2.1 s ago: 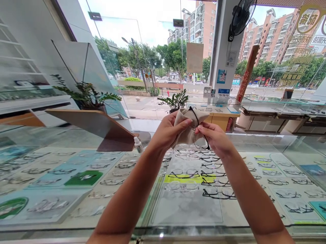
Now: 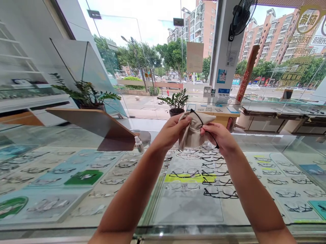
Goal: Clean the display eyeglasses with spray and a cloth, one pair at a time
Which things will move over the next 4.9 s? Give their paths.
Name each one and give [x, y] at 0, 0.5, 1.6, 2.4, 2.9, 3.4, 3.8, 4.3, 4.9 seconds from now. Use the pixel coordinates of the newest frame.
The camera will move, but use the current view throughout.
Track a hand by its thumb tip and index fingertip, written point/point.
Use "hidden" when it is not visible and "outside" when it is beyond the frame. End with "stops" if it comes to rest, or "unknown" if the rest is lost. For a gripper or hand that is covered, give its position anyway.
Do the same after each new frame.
beige cleaning cloth: [192, 130] [192, 127] [194, 127] [192, 127] [190, 126] [185, 121] [193, 128] [186, 124] [182, 127]
black half-rim eyeglasses: [203, 127] [196, 130] [195, 132] [197, 130] [201, 126] [212, 118] [201, 125] [209, 122] [217, 132]
left hand: [194, 117]/[194, 124] [200, 117]/[193, 122] [192, 112]/[189, 125] [198, 117]/[192, 121] [183, 102]/[193, 113] [174, 100]/[191, 105] [190, 106]/[204, 112] [178, 102]/[190, 106] [208, 141]/[202, 110]
right hand: [200, 126]/[201, 132] [193, 130]/[193, 135] [195, 131]/[192, 138] [195, 130]/[192, 136] [200, 124]/[199, 130] [208, 116]/[205, 123] [199, 127]/[197, 132] [207, 121]/[205, 128] [215, 130]/[217, 142]

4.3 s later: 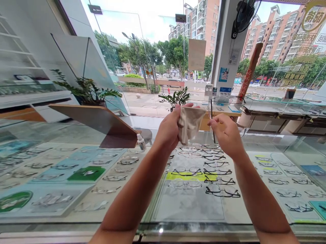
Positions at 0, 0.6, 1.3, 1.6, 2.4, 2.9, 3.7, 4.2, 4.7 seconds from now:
beige cleaning cloth: [189, 122] [186, 126] [168, 117] [166, 116] [169, 115] [170, 115] [173, 115] [176, 116] [176, 117]
black half-rim eyeglasses: [212, 121] [221, 131] [207, 108] [205, 106] [204, 106] [205, 106] [206, 108] stops
left hand: [181, 100]/[193, 104] [212, 140]/[206, 108] [196, 121]/[179, 99] [193, 117]/[179, 99] [194, 115]/[180, 95] [196, 114]/[182, 96] [196, 115]/[185, 98] [199, 117]/[187, 103] [200, 116]/[188, 104]
right hand: [211, 119]/[208, 127] [219, 129]/[220, 141] [284, 104]/[264, 118] [229, 120]/[238, 102] [217, 117]/[225, 103] [216, 116]/[222, 104] [216, 117]/[223, 105] [219, 117]/[227, 103] [217, 118]/[222, 108]

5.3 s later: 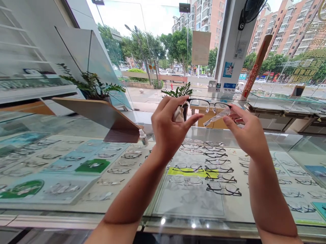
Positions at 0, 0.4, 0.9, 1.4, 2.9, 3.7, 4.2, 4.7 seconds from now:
left hand: [203, 115]/[191, 98] [202, 114]/[191, 97] [201, 111]/[189, 98] [202, 112]/[191, 95] [203, 114]/[184, 94] [199, 111]/[186, 93] [203, 113]/[187, 96] [205, 115]/[186, 93]
right hand: [222, 115]/[226, 103] [222, 115]/[228, 103] [224, 112]/[233, 97] [221, 115]/[233, 94] [237, 106]/[233, 104] [237, 109]/[234, 108] [238, 106]/[236, 107] [237, 106]/[234, 106]

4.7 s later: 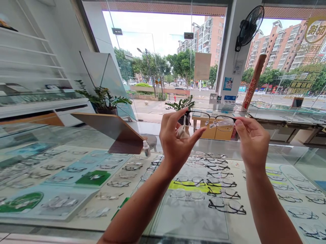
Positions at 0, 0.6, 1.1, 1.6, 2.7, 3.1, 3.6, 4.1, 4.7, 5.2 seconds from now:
beige cleaning cloth: [182, 133] [182, 131] [184, 131] [185, 131] [185, 133] [189, 155] [189, 158] [163, 129] [165, 125] [170, 130]
black half-rim eyeglasses: [212, 120] [211, 121] [212, 120] [214, 120] [211, 121] [220, 133] [216, 131] [205, 142] [203, 161] [205, 158]
left hand: [206, 128]/[188, 109] [202, 126]/[184, 107] [205, 127]/[187, 107] [206, 128]/[190, 109] [203, 126]/[187, 112] [206, 125]/[205, 131] [209, 130]/[212, 139] [182, 118]/[176, 119] [182, 121]/[179, 124] [187, 128]/[183, 130]
right hand: [236, 120]/[233, 119] [237, 121]/[237, 118] [239, 120]/[240, 119] [238, 119]/[239, 119] [238, 120]/[236, 119] [212, 139]/[212, 121] [212, 137]/[210, 132] [201, 148]/[205, 149] [192, 174]/[197, 174] [197, 162]/[202, 165]

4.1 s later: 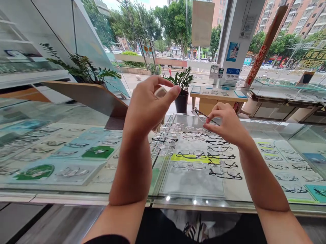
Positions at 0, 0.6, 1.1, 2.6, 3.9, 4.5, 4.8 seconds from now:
beige cleaning cloth: [160, 102] [161, 95] [168, 101] hidden [189, 129] [187, 117] [196, 112]
black half-rim eyeglasses: [206, 117] [203, 137] [205, 134] hidden hidden hidden hidden
clear pinkish eyeglasses: hidden hidden hidden hidden [213, 117] [209, 108] [224, 97]
left hand: [181, 88]/[174, 90] [182, 90]/[178, 94] [189, 98]/[183, 102] [191, 136]/[192, 137] [209, 117]/[203, 122] [210, 105]/[202, 111] [220, 93]/[210, 104]
right hand: [203, 123]/[207, 125] [193, 148]/[197, 147] [197, 137]/[202, 140] [249, 131]/[255, 129] [248, 130]/[254, 129] [249, 106]/[245, 107] [231, 108]/[225, 119]

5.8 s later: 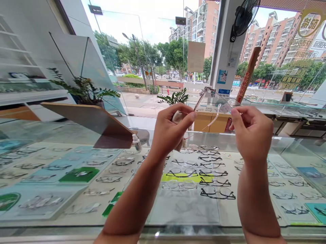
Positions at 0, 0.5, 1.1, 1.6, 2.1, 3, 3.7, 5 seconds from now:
beige cleaning cloth: [179, 125] [178, 122] [186, 122] [181, 132] [138, 143] [142, 145] [171, 172] [161, 154]
clear pinkish eyeglasses: [211, 105] [214, 97] [214, 105] [208, 106] [216, 128] [218, 133] [203, 150] [205, 143]
small white spray bottle: [137, 142] [137, 142] [137, 142] [137, 142] [132, 144] [134, 131] [175, 154] [161, 137]
left hand: [196, 114]/[193, 118] [190, 110]/[189, 117] [200, 114]/[200, 121] [200, 115]/[201, 124] [140, 128]/[140, 130] [144, 128]/[140, 129] [175, 137]/[178, 157] [166, 132]/[164, 135]
right hand: [232, 109]/[229, 113] [205, 125]/[210, 113] [196, 127]/[194, 117] [190, 130]/[191, 120] [211, 133]/[209, 129] [213, 138]/[211, 136] [196, 155]/[191, 155] [205, 146]/[199, 144]

